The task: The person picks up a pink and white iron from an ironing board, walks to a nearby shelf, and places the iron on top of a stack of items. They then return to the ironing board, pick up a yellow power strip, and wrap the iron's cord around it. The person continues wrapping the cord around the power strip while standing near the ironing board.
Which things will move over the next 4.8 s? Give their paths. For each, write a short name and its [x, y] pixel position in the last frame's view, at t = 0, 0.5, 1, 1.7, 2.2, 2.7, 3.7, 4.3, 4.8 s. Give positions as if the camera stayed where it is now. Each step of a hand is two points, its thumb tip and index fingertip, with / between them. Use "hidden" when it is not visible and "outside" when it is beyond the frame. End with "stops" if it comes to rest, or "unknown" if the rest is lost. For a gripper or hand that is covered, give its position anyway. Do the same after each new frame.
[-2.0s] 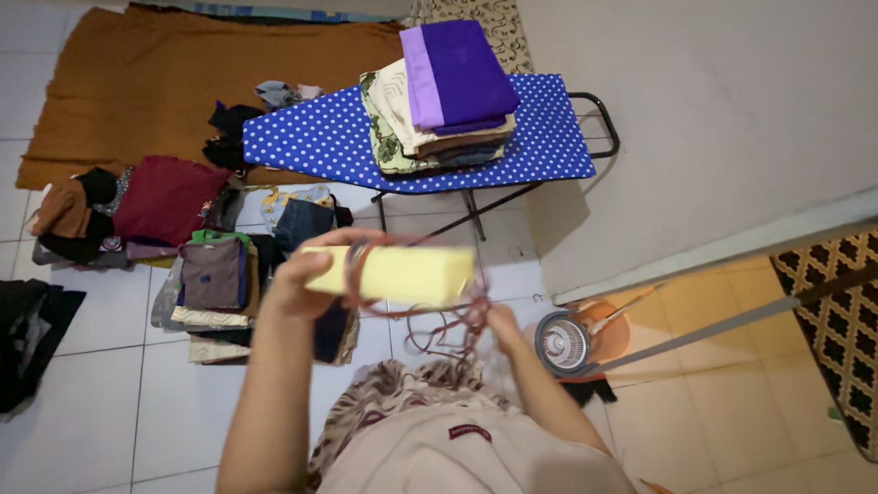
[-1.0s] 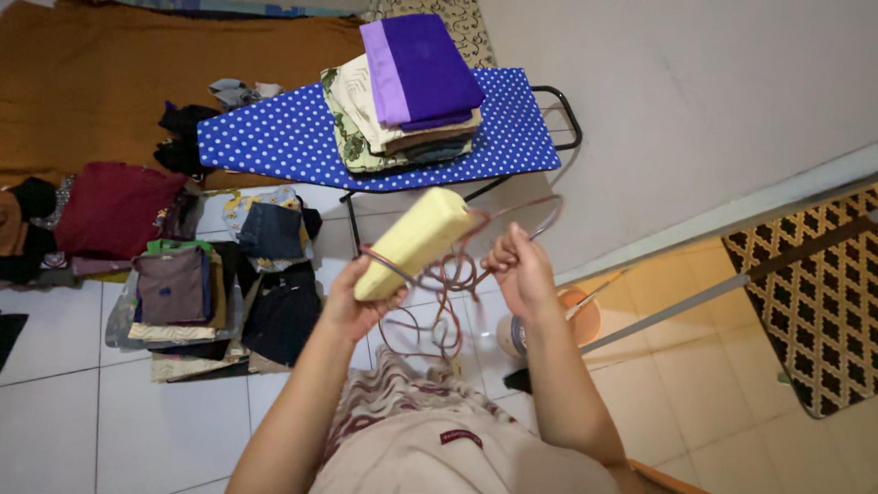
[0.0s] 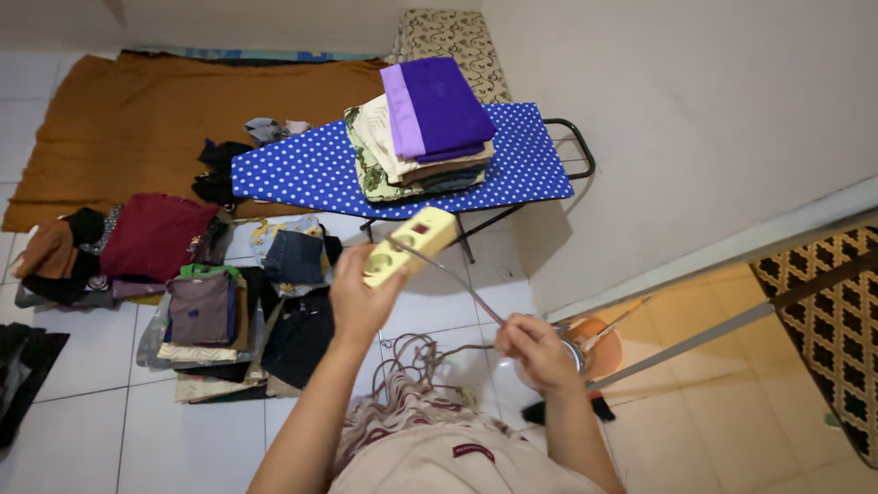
yellow power strip with cord: [409, 247] [424, 278] [427, 269] [449, 372] [424, 244] [444, 333] [432, 250] [394, 241] [417, 209]
left hand: [400, 272]/[374, 251] [373, 278]/[407, 275] [417, 293]/[392, 266] [414, 351]/[431, 338] [413, 257]/[394, 249] [399, 302]/[431, 303] [386, 257]/[410, 262] [350, 264]/[399, 244] [371, 241]/[414, 220]
right hand: [509, 327]/[507, 344] [466, 330]/[468, 332] [473, 296]/[477, 283] [497, 269]/[498, 259] [483, 288]/[485, 280] [468, 309]/[460, 308] [450, 317]/[458, 321] [445, 317]/[453, 288] [426, 325]/[438, 312]

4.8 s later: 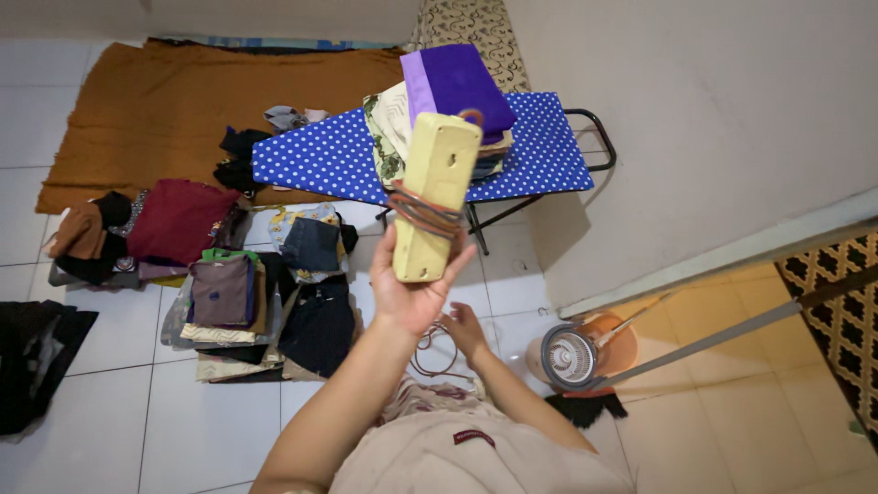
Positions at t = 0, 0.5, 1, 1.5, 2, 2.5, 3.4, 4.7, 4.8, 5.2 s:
yellow power strip with cord: [434, 198] [300, 158] [110, 182] [390, 181] [413, 156] [139, 172] [431, 230] [379, 244] [399, 248] [441, 304]
left hand: [388, 228]/[431, 207] [273, 207]/[302, 173] [108, 232]/[120, 191] [350, 217]/[385, 196] [365, 200]/[410, 177] [132, 219]/[152, 180] [385, 252]/[418, 242] [364, 258]/[354, 253] [371, 262]/[375, 258] [397, 291]/[417, 286]
right hand: [439, 315]/[451, 302] [464, 313]/[468, 310] [593, 343]/[608, 340] [460, 309]/[467, 290] [425, 297]/[432, 282] [488, 324]/[515, 308] [427, 319]/[438, 273] [472, 315]/[466, 327] [462, 331]/[454, 341] [463, 319]/[458, 319]

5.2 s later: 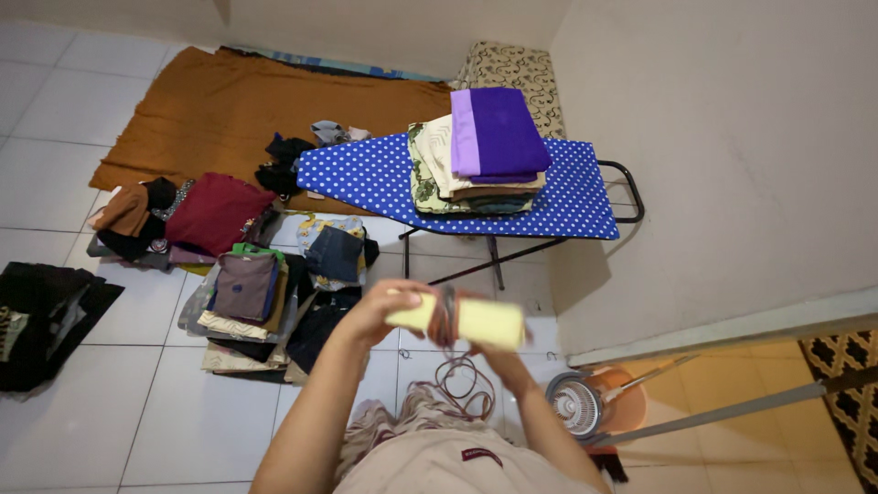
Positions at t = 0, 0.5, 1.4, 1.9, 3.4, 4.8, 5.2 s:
yellow power strip with cord: [454, 318] [446, 272] [470, 350] [438, 273] [447, 299] [414, 238] [255, 225]
left hand: [417, 298]/[435, 297] [445, 289]/[426, 266] [455, 346]/[455, 307] [436, 280]/[423, 260] [446, 305]/[432, 288] [373, 253]/[400, 245] [227, 246]/[247, 230]
right hand: [473, 337]/[468, 336] [480, 304]/[478, 302] [488, 316]/[501, 316] [494, 321]/[505, 305] [463, 319]/[472, 314] [481, 324]/[475, 336] [529, 354]/[527, 364]

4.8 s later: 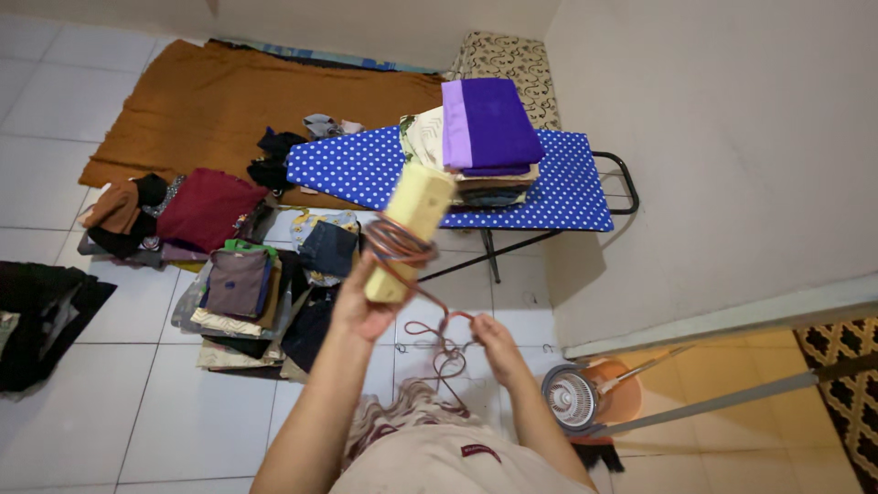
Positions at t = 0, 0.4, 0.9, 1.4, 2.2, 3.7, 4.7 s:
yellow power strip with cord: [407, 235] [246, 224] [430, 263] [427, 296] [437, 276] [442, 260] [457, 274]
left hand: [366, 251]/[394, 242] [217, 247]/[238, 230] [400, 274]/[406, 273] [384, 297]/[400, 291] [432, 285]/[411, 268] [393, 260]/[411, 255] [444, 278]/[438, 255]
right hand: [477, 319]/[471, 331] [525, 348]/[524, 358] [423, 350]/[426, 322] [472, 345]/[469, 350] [469, 332]/[472, 325] [461, 340]/[457, 343] [478, 343]/[482, 335]

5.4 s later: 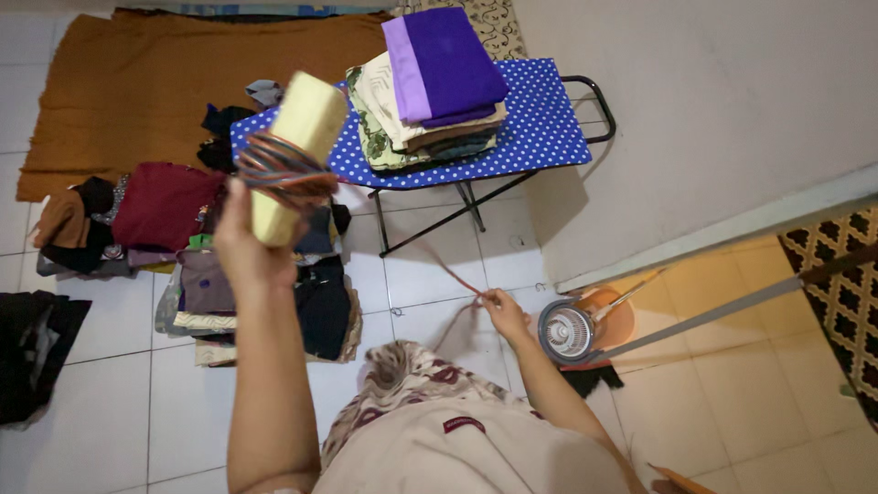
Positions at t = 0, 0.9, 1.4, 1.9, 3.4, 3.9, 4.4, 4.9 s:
yellow power strip with cord: [292, 159] [424, 261] [424, 278] [369, 211] [422, 228] [378, 215] [391, 335] [403, 287]
left hand: [234, 184]/[261, 171] [376, 259]/[392, 236] [430, 278]/[420, 255] [310, 231]/[320, 214] [376, 231]/[387, 222] [314, 233]/[338, 229] [341, 313]/[371, 296] [397, 283]/[386, 265]
right hand: [480, 301]/[483, 297] [455, 300]/[456, 304] [451, 280]/[462, 265] [440, 314]/[442, 333] [437, 307]/[436, 303] [470, 297]/[469, 303] [488, 274]/[478, 269] [473, 264]/[479, 262]

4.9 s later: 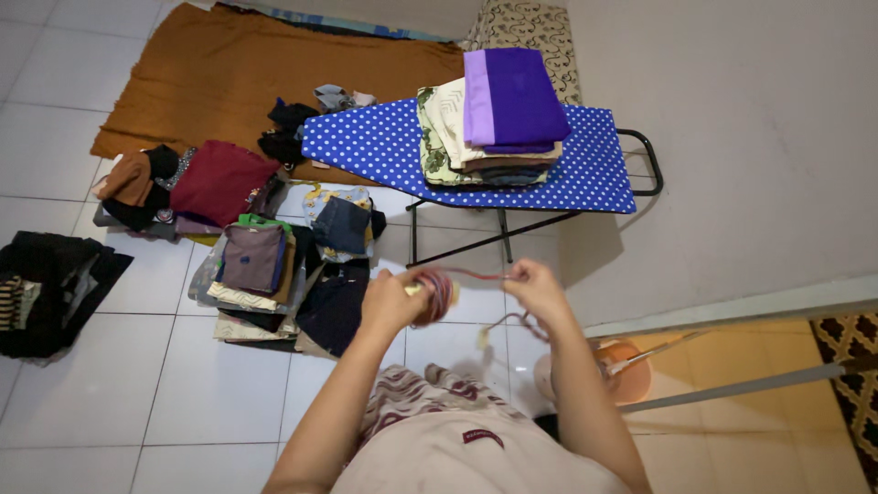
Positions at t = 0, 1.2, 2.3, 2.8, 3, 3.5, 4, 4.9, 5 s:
yellow power strip with cord: [434, 294] [424, 338] [329, 248] [399, 350] [410, 349] [421, 373] [434, 371] [390, 287] [390, 285]
left hand: [430, 289]/[421, 270] [413, 317]/[419, 310] [282, 261]/[310, 246] [383, 321]/[398, 318] [405, 323]/[411, 320] [408, 359]/[434, 339] [432, 366]/[450, 352] [366, 274]/[399, 260] [358, 270]/[401, 259]
right hand: [504, 283]/[509, 282] [480, 271]/[487, 263] [527, 305]/[531, 310] [568, 224]/[578, 233] [579, 208]/[586, 215] [581, 214]/[587, 214] [599, 206]/[605, 205] [584, 272]/[589, 262] [557, 284]/[554, 275]

